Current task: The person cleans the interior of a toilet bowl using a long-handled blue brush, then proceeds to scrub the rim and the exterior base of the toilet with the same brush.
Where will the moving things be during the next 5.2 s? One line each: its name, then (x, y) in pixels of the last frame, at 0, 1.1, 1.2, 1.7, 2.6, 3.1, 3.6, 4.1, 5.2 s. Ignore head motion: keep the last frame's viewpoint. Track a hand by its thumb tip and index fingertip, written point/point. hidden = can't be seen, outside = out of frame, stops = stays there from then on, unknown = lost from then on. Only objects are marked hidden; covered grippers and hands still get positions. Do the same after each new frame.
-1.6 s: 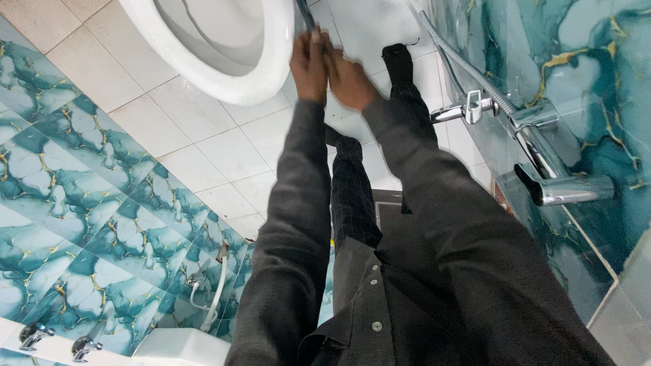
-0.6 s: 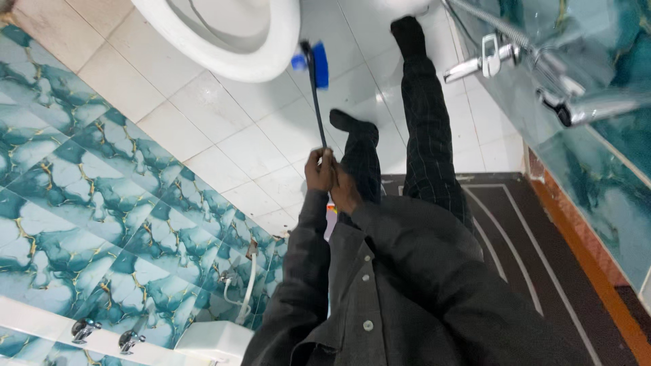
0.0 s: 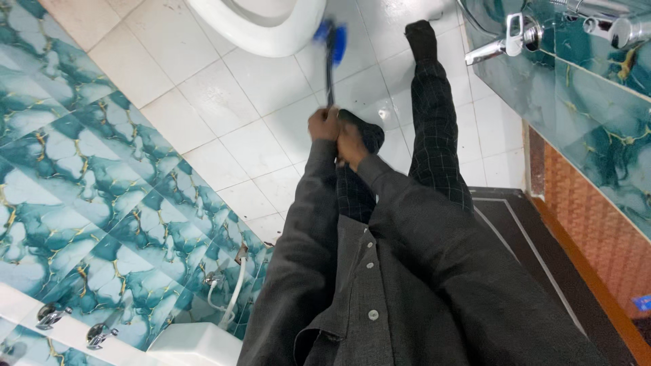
long-handled blue toilet brush: (330, 73) (284, 168) (288, 179) (336, 164) outside (393, 47) (403, 14) outside (383, 62)
left hand: (332, 106)/(329, 109) (374, 193)/(365, 193) (377, 197)/(369, 197) (393, 175)/(393, 167) (473, 5)/outside (470, 75)/(431, 70) (479, 62)/(436, 53) (493, 13)/(443, 2) (435, 97)/(404, 89)
right hand: (333, 117)/(324, 118) (386, 209)/(400, 237) (389, 210)/(410, 242) (403, 218)/(408, 215) outside (467, 84)/(456, 56) (471, 69)/(466, 41) (468, 27)/outside (424, 98)/(418, 85)

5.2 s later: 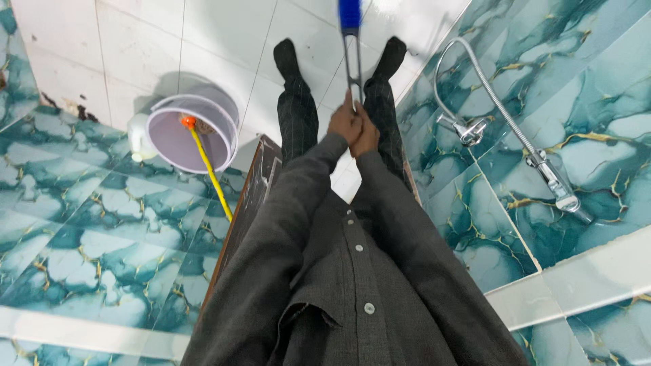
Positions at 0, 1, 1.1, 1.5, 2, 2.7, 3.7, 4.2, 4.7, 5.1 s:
long-handled blue toilet brush: (352, 46) outside outside outside outside outside outside outside outside outside
left hand: (359, 115)/(345, 85) (415, 69)/(379, 37) (417, 59)/(380, 30) outside outside outside outside outside outside outside
right hand: (356, 111)/(358, 95) (410, 73)/(414, 37) (411, 67)/(415, 27) outside outside outside outside outside outside outside

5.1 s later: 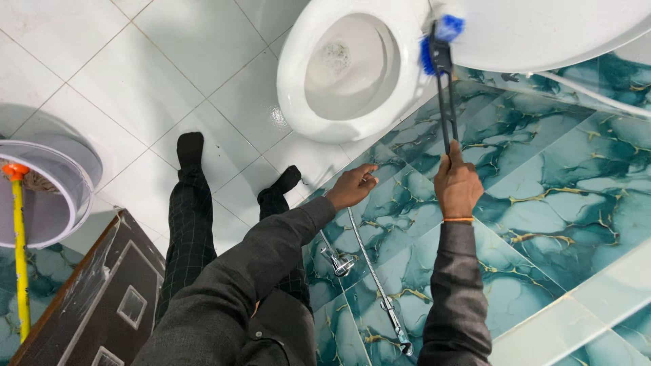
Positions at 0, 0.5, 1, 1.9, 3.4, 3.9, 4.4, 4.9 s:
long-handled blue toilet brush: (446, 91) (449, 86) (446, 55) (438, 51) (458, 70) (441, 62) (434, 73) (441, 87)
left hand: (377, 181)/(376, 168) (386, 181)/(386, 167) (385, 186)/(383, 173) (384, 185)/(383, 171) (454, 120)/(436, 90) (436, 120)/(424, 85) (421, 131)/(417, 97) (419, 145)/(423, 111)
right hand: (444, 156)/(453, 139) (458, 154)/(472, 129) (458, 130)/(469, 104) (446, 116)/(459, 95) (458, 138)/(460, 122) (430, 141)/(422, 133) (404, 156)/(404, 144) (392, 167)/(392, 159)

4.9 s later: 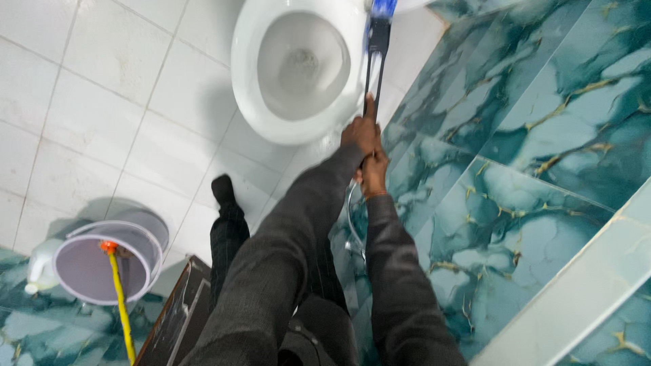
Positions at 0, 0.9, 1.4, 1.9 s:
long-handled blue toilet brush: (376, 63) (362, 129) (336, 139) (351, 110)
left hand: (377, 128)/(365, 94) (355, 186)/(342, 158) (342, 195)/(324, 169) (349, 175)/(333, 147)
right hand: (366, 159)/(365, 151) (344, 201)/(346, 190) (340, 211)/(342, 199) (340, 194)/(340, 185)

